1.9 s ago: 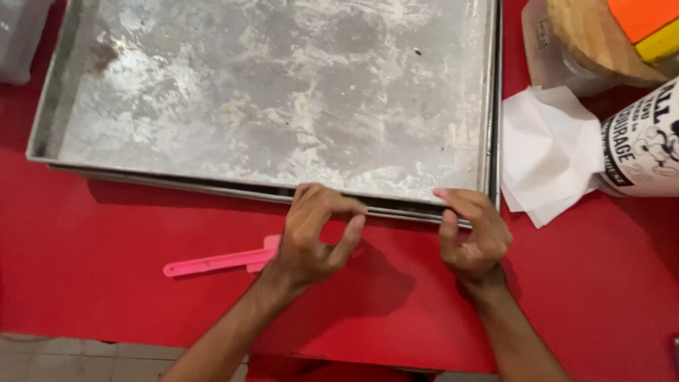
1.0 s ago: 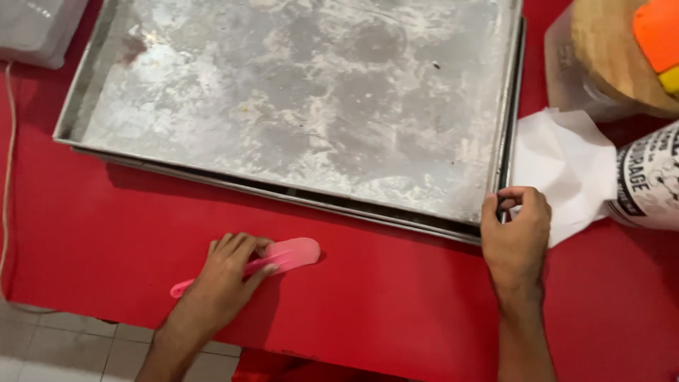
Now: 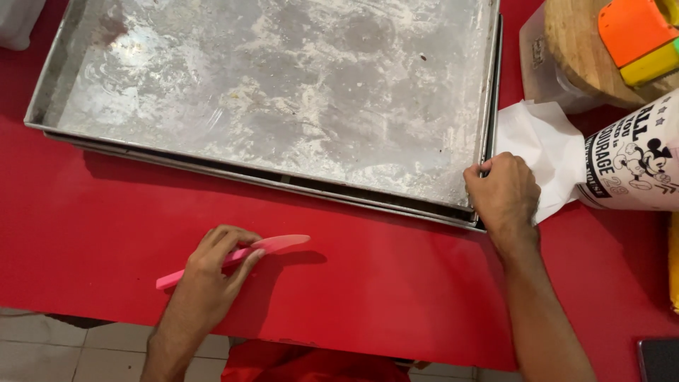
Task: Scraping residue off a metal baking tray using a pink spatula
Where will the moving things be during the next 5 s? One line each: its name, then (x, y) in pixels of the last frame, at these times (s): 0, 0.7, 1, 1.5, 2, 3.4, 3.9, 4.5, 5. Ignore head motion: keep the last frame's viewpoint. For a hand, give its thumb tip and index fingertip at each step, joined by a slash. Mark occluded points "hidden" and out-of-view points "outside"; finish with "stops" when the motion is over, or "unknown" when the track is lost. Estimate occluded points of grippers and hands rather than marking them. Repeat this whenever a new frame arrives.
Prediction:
pink spatula: (238, 257) (311, 230) (358, 211) (435, 194) (475, 155) (515, 112) (533, 139) (493, 172) (483, 162)
flour-dusted metal baking tray: (274, 66) (282, 58) (293, 53) (311, 52) (311, 52) (321, 61) (302, 75) (306, 87) (314, 88)
left hand: (260, 253)/(260, 241) (320, 229)/(315, 222) (360, 214)/(355, 206) (433, 175)/(420, 169) (452, 185)/(444, 165) (453, 206)/(455, 204) (413, 209)/(410, 222) (386, 194)/(385, 192) (376, 189)/(378, 192)
right hand: (478, 169)/(482, 175) (477, 170)/(485, 179) (476, 169)/(484, 179) (476, 188)/(470, 169) (478, 177)/(466, 171) (517, 137)/(518, 121) (559, 158)/(546, 132) (532, 185)/(500, 166) (519, 174)/(489, 160)

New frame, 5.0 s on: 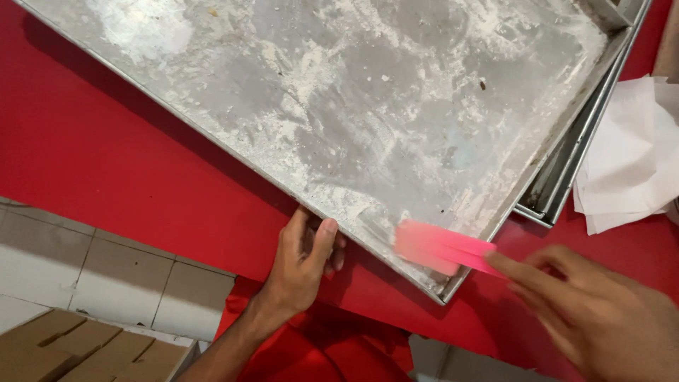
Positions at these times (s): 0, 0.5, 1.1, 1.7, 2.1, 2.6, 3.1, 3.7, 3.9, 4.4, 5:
pink spatula: (483, 258) (558, 210) (539, 251) (539, 323) (513, 234) (546, 229) (678, 19) outside (663, 53) (625, 87) (543, 124)
flour-dusted metal baking tray: (318, 51) (310, 47) (305, 50) (309, 49) (306, 52) (299, 50) (298, 40) (302, 25) (305, 23) (307, 25) (302, 20)
left hand: (333, 221)/(338, 222) (334, 221)/(334, 228) (334, 220)/(330, 242) (338, 219)/(335, 249) (334, 219)/(331, 257) (333, 218)/(330, 254) (333, 229)/(330, 249) (335, 219)/(338, 238) (335, 217)/(334, 239) (337, 217)/(343, 266) (338, 216)/(337, 275)
right hand: (521, 293)/(493, 255) (593, 246)/(581, 208) (548, 335)/(544, 265) (534, 364)/(550, 320) (490, 269)/(508, 254) (531, 260)/(550, 239) outside outside outside (662, 130)/(670, 74) (582, 175)/(577, 132)

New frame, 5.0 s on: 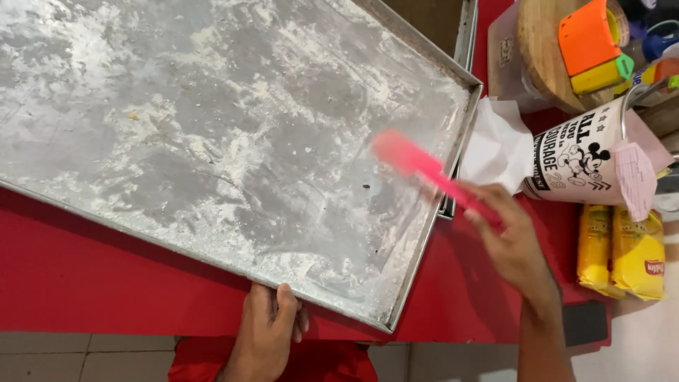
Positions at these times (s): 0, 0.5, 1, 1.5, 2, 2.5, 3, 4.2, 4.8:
pink spatula: (437, 177) (488, 127) (460, 105) (461, 88) (455, 86) (470, 85) (472, 82) (443, 89) (466, 97)
left hand: (291, 282)/(300, 336) (288, 285)/(294, 321) (289, 289)/(289, 313) (292, 294)/(288, 310) (292, 297)/(289, 310) (290, 287)/(296, 293) (288, 286)/(293, 317) (285, 286)/(290, 325) (287, 287)/(287, 322)
right hand: (470, 213)/(461, 182) (505, 153)/(508, 131) (480, 134)/(472, 109) (485, 107)/(476, 85) (481, 116)/(474, 88) (508, 130)/(491, 90) (498, 122)/(495, 89) (466, 131)/(462, 96) (482, 140)/(484, 103)

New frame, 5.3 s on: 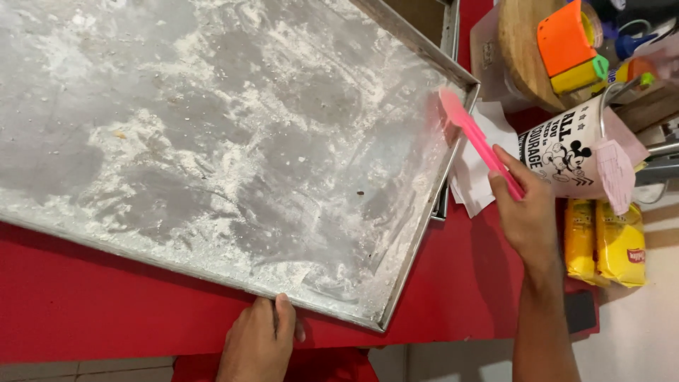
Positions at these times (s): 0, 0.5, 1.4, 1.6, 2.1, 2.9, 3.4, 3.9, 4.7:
pink spatula: (480, 142) (462, 99) (423, 85) (466, 108) (437, 71) (473, 107) (435, 133) (471, 104) (453, 127)
right hand: (491, 175)/(494, 146) (484, 129)/(476, 99) (450, 114)/(439, 81) (492, 138)/(485, 105) (461, 102)/(451, 70) (496, 142)/(495, 120) (459, 163)/(455, 137) (465, 146)/(483, 110) (462, 161)/(465, 135)

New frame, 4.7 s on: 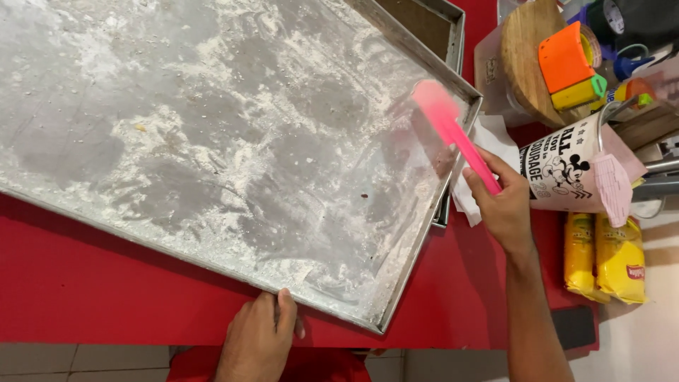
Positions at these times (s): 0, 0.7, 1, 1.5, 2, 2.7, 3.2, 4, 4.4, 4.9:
pink spatula: (457, 136) (488, 128) (480, 117) (471, 93) (467, 103) (436, 88) (416, 66) (391, 46) (396, 49) (383, 46)
left hand: (287, 293)/(286, 331) (288, 293)/(295, 336) (288, 293)/(291, 335) (288, 291)/(298, 337) (287, 293)/(298, 338) (291, 293)/(285, 329) (291, 293)/(294, 330) (294, 294)/(290, 328) (293, 293)/(296, 331) (294, 293)/(296, 326)
right hand: (465, 168)/(469, 144) (501, 165)/(476, 164) (500, 141)/(496, 132) (493, 118)/(485, 99) (487, 132)/(483, 108) (458, 125)/(450, 92) (437, 105)/(427, 70) (410, 85)/(404, 52) (417, 88)/(409, 53) (397, 86)/(400, 48)

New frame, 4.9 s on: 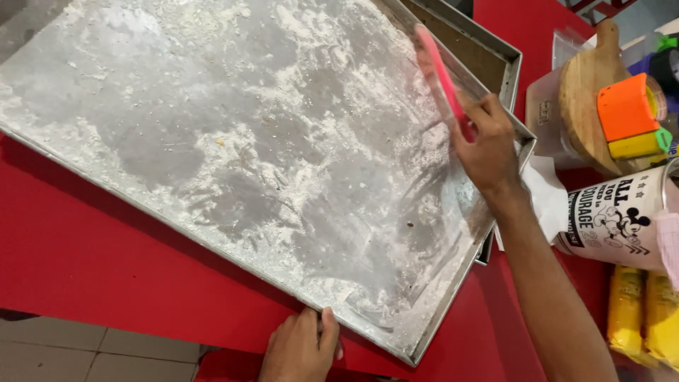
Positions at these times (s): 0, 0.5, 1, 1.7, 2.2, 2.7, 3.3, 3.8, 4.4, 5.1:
pink spatula: (445, 82) (446, 85) (463, 91) (474, 94) (477, 105) (487, 124) (465, 175) (460, 201) (439, 240) (475, 241)
left hand: (331, 310)/(329, 343) (331, 310)/(330, 348) (329, 309)/(325, 345) (326, 312)/(328, 350) (324, 310)/(328, 357) (326, 312)/(330, 360) (326, 310)/(329, 352) (326, 310)/(318, 343) (325, 311)/(316, 345) (326, 312)/(327, 356)
right hand: (453, 120)/(461, 86) (454, 120)/(461, 91) (477, 127)/(482, 95) (486, 128)/(492, 96) (487, 139)/(490, 109) (497, 159)/(500, 132) (477, 213)/(477, 185) (473, 242)/(475, 212) (456, 281)/(459, 251) (482, 281)/(490, 252)

